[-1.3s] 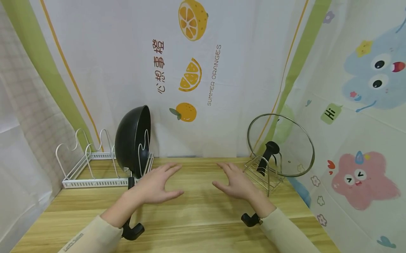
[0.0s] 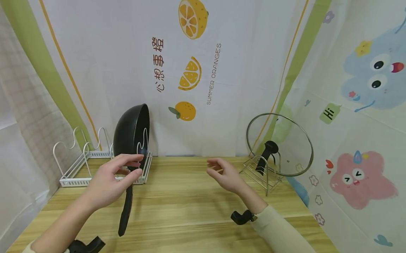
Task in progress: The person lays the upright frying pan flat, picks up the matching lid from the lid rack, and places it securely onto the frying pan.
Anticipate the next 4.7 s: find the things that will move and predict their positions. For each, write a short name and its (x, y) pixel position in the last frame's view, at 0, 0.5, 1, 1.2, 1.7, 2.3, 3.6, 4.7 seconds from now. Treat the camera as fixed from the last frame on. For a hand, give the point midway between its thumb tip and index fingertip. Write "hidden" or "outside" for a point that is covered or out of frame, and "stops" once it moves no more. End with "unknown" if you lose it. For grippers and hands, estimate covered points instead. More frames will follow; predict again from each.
left hand: (139, 164) (121, 170) (111, 178) (110, 180) (116, 190) (123, 198) (137, 208) (139, 211)
right hand: (203, 166) (196, 165) (187, 168) (183, 169) (171, 172) (160, 173) (137, 181) (119, 183)

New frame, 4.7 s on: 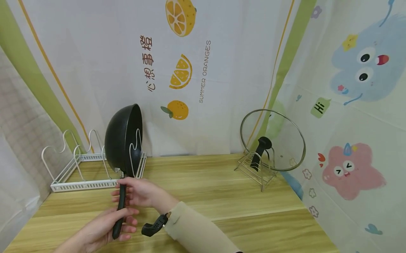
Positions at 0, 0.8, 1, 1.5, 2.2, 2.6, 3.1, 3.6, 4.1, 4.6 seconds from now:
left hand: (132, 213) (127, 211) stops

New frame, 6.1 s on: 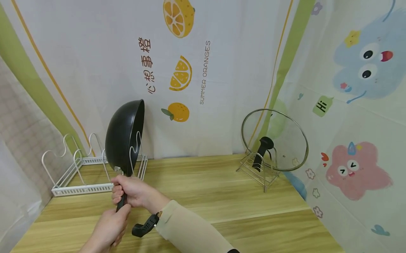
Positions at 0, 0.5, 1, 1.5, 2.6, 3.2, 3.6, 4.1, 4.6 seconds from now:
black frying pan: (124, 137) (124, 136) (123, 134) (123, 132) (120, 126) (119, 123) (118, 119) (117, 116) (116, 113)
left hand: (124, 215) (123, 216) (122, 217) (122, 216) (120, 213) (119, 213) (120, 211) stops
right hand: (111, 185) (110, 184) (110, 183) (109, 182) (106, 179) (105, 177) (104, 176) stops

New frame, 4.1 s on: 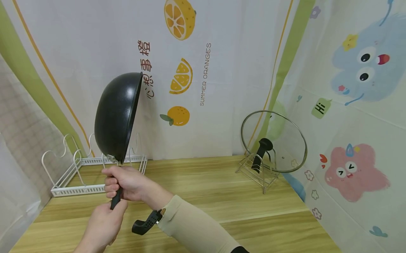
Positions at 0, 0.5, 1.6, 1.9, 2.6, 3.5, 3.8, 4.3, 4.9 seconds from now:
black frying pan: (118, 117) (117, 114) (124, 113) (126, 114) (132, 116) (139, 121) (140, 122) (143, 123) (147, 124)
left hand: (119, 210) (120, 209) (123, 209) (124, 210) (128, 211) (128, 216) (130, 216) stops
right hand: (104, 176) (104, 174) (107, 174) (109, 174) (114, 174) (121, 174) (122, 174) (124, 174) (127, 173)

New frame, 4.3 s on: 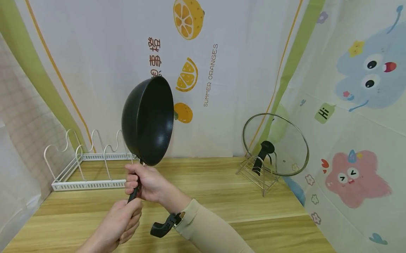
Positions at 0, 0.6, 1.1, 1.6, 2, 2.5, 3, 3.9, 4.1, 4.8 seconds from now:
black frying pan: (148, 121) (152, 122) (155, 124) (160, 128) (163, 130) (166, 132) (170, 136) (177, 141) (179, 142) (183, 143)
left hand: (132, 214) (134, 212) (134, 211) (135, 209) (135, 209) (133, 209) (131, 207) (133, 205) (134, 205) (137, 208)
right hand: (127, 171) (130, 170) (132, 169) (135, 169) (136, 167) (139, 167) (140, 168) (145, 169) (147, 169) (151, 172)

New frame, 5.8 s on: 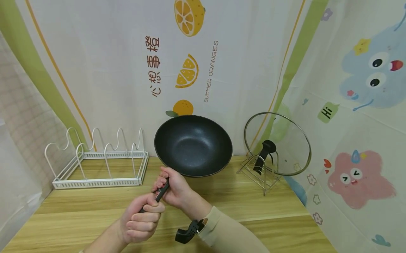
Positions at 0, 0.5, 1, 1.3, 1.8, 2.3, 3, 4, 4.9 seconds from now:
black frying pan: (193, 146) (194, 149) (192, 152) (192, 153) (194, 153) (196, 155) (194, 157) (193, 159) (192, 164)
right hand: (161, 173) (162, 176) (163, 177) (163, 178) (163, 179) (164, 180) (162, 181) (162, 182) (161, 185)

